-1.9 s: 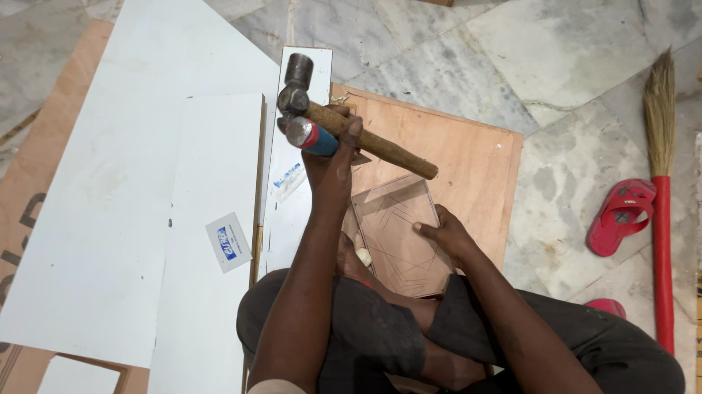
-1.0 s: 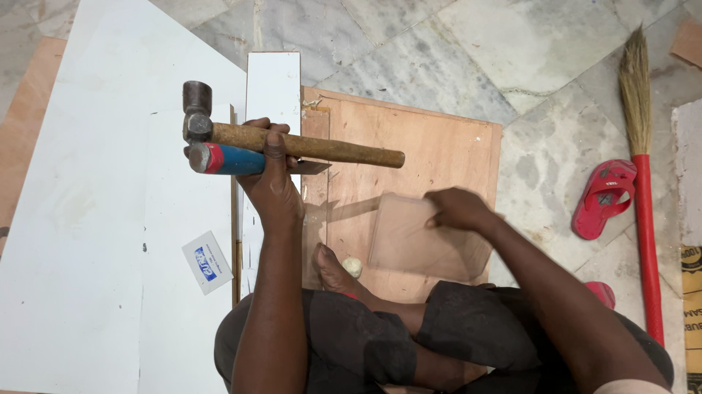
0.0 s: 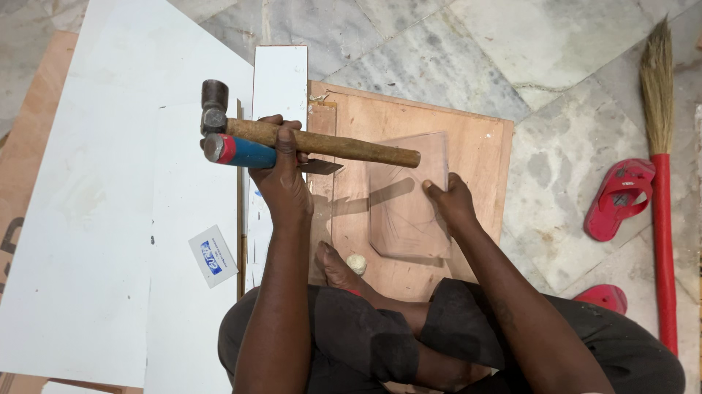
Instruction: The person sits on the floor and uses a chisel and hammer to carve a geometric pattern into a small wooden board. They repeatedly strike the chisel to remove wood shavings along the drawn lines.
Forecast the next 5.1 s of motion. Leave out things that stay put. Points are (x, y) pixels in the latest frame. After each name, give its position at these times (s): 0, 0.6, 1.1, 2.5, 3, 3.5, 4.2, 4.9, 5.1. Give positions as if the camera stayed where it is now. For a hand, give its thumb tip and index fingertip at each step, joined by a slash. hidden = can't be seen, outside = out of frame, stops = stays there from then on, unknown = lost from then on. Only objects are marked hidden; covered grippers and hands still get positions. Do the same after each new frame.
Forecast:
ball-peen hammer with wooden handle: (305, 141) (315, 146) (315, 143) (426, 190) (458, 184) (426, 193) (547, 191) (561, 225) (562, 224)
chisel with blue and red handle: (271, 158) (279, 161) (281, 158) (404, 200) (382, 175) (348, 167) (431, 156) (475, 156) (469, 151)
small wooden board with drawn pattern: (409, 197) (405, 186) (562, 183) (410, 201) (413, 195) (394, 205) stops
left hand: (285, 130)/(277, 120) (292, 132)/(284, 123) (297, 131)/(289, 122) (438, 200)/(432, 179) (401, 173)/(400, 159) (374, 154)/(363, 160) (448, 163)/(446, 149) (476, 164)/(488, 143) (469, 163)/(476, 146)
right hand: (423, 184)/(433, 183) (417, 174)/(435, 171) (553, 179)/(569, 175) (430, 243)/(432, 224) (449, 203)/(452, 188) (429, 212)/(434, 198) (526, 212)/(526, 195) (549, 231)/(541, 212) (547, 231)/(539, 212)

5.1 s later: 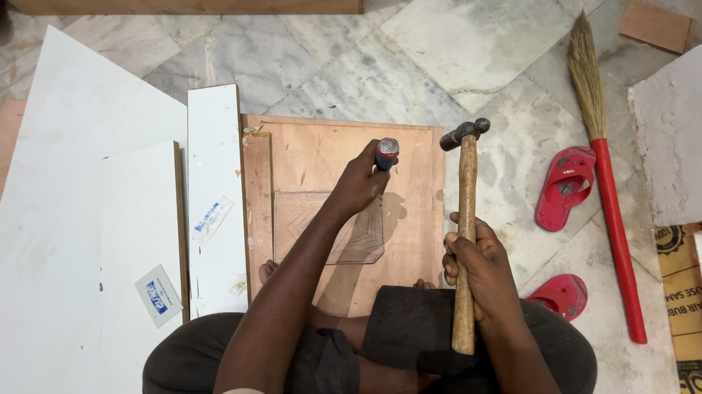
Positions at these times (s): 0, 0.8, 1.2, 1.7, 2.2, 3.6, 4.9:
ball-peen hammer with wooden handle: (467, 225) (458, 207) (453, 209) (457, 208) (451, 205) (458, 204) (502, 213)
chisel with blue and red handle: (383, 164) (388, 181) (377, 170) (374, 167) (378, 169) stops
left hand: (383, 175)/(390, 158) (396, 194)/(401, 172) (385, 180)/(386, 165) (383, 178)/(383, 164) (384, 182)/(386, 167) stops
right hand: (449, 236)/(450, 216) (442, 244)/(445, 212) (441, 249)/(449, 222) (450, 235)/(453, 228) (447, 230)/(458, 209) (461, 233)/(478, 200) (485, 246)/(494, 207)

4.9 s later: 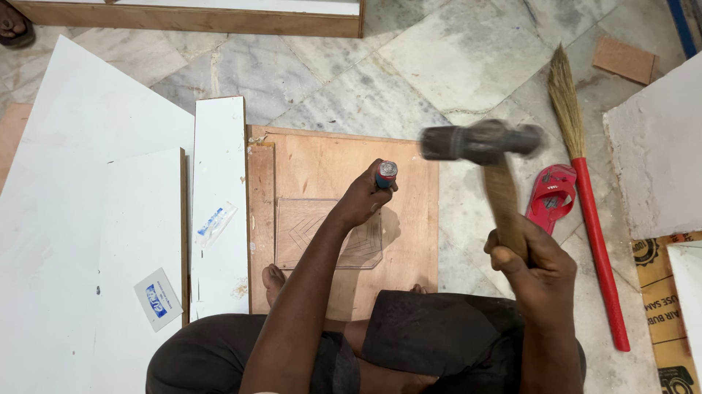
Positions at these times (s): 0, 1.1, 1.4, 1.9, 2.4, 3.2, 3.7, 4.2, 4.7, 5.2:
ball-peen hammer with wooden handle: (507, 219) (484, 215) (484, 215) (481, 218) (515, 220) (475, 216) stops
left hand: (387, 195)/(391, 183) (402, 190)/(397, 178) stops
right hand: (492, 250)/(499, 214) (473, 228)/(491, 207) (472, 228)/(490, 207) (470, 230)/(486, 209) (503, 251)/(514, 223) (473, 239)/(485, 208) (476, 235)/(488, 207) (478, 240)/(491, 215) (476, 247)/(487, 215) (477, 241)/(487, 214)

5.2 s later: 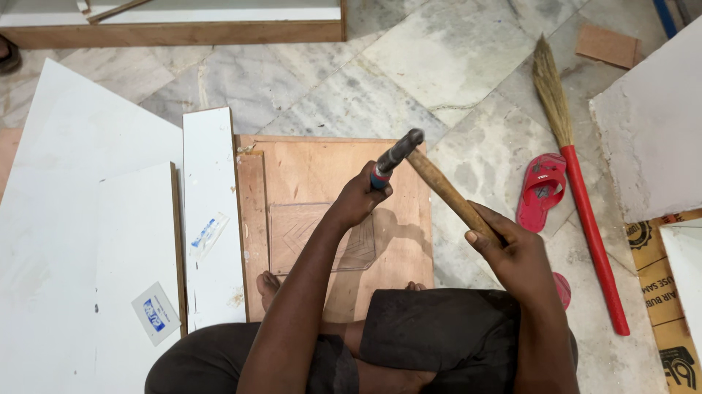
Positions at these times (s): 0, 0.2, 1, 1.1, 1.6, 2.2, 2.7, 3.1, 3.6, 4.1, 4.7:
ball-peen hammer with wooden handle: (467, 213) (475, 216) (507, 197) (504, 198) (480, 205) (480, 205) (479, 205) (481, 205) (482, 205) (518, 197) (485, 201)
chisel with blue and red handle: (377, 182) (380, 187) (347, 165) (346, 167) (357, 172) (365, 170) (375, 175) (388, 180) (392, 178) (391, 177) (387, 174)
left hand: (389, 191)/(385, 177) (391, 193)/(387, 177) (359, 166)/(353, 161) (358, 167)/(352, 161) (371, 173)/(364, 167) (380, 175)/(373, 163) (387, 183)/(382, 167) (400, 189)/(393, 171) (403, 188)/(395, 171) (402, 186)/(391, 171) (399, 183)/(388, 169)
right hand: (467, 237)/(476, 210) (477, 243)/(481, 210) (499, 218)/(503, 199) (499, 219)/(502, 199) (475, 225)/(482, 202) (475, 226)/(482, 202) (474, 225)/(481, 202) (476, 226)/(482, 202) (477, 225)/(484, 202) (505, 227)/(514, 198) (479, 226)/(488, 197)

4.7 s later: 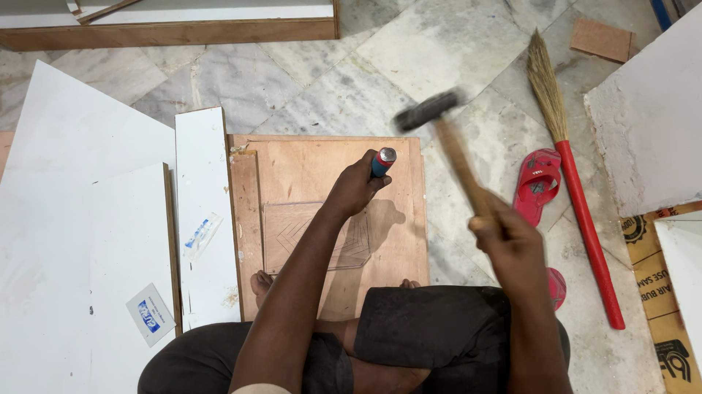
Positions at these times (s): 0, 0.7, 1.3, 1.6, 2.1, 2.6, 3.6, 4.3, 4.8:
ball-peen hammer with wooden handle: (476, 195) (460, 198) (460, 189) (436, 198) (443, 199) (454, 188) (493, 187) (456, 197) (437, 211)
chisel with blue and red handle: (378, 170) (361, 170) (358, 168) (355, 169) (329, 168) (336, 171) (362, 175) (363, 177) (361, 181)
left hand: (391, 178)/(380, 165) (374, 175)/(366, 161) (372, 174)/(365, 163) (369, 174)/(362, 160) (338, 164)/(335, 159) (348, 173)/(344, 164) (372, 183)/(368, 174) stops
right hand: (470, 220)/(479, 191) (454, 220)/(467, 186) (448, 219)/(463, 181) (432, 222)/(443, 188) (437, 214)/(450, 188) (449, 210)/(460, 188) (485, 226)/(502, 190) (458, 213)/(465, 177) (438, 229)/(437, 192)

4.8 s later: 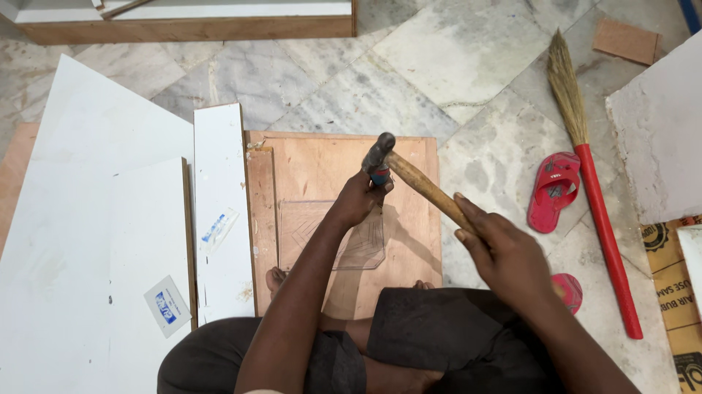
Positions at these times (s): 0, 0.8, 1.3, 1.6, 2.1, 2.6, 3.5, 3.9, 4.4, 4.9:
ball-peen hammer with wooden handle: (457, 214) (478, 199) (474, 202) (473, 200) (524, 197) (503, 204) (481, 209) (449, 235) (408, 262) (378, 260)
chisel with blue and red handle: (378, 180) (331, 172) (385, 176) (389, 179) (392, 176) (391, 178) (345, 173) (303, 185) (359, 217) (425, 250)
left hand: (390, 185)/(386, 178) (333, 170)/(326, 163) (397, 183)/(392, 172) (400, 186)/(396, 172) (401, 185)/(396, 169) (401, 187)/(397, 170) (353, 164)/(349, 154) (313, 194)/(315, 172) (368, 226)/(388, 213) (411, 262)/(427, 216)
right hand: (458, 233)/(459, 196) (473, 221)/(483, 196) (471, 224)/(478, 198) (470, 224)/(477, 198) (515, 232)/(533, 199) (496, 234)/(511, 200) (479, 230)/(490, 211) (451, 231)/(445, 234) (405, 268)/(418, 232) (402, 250)/(407, 223)

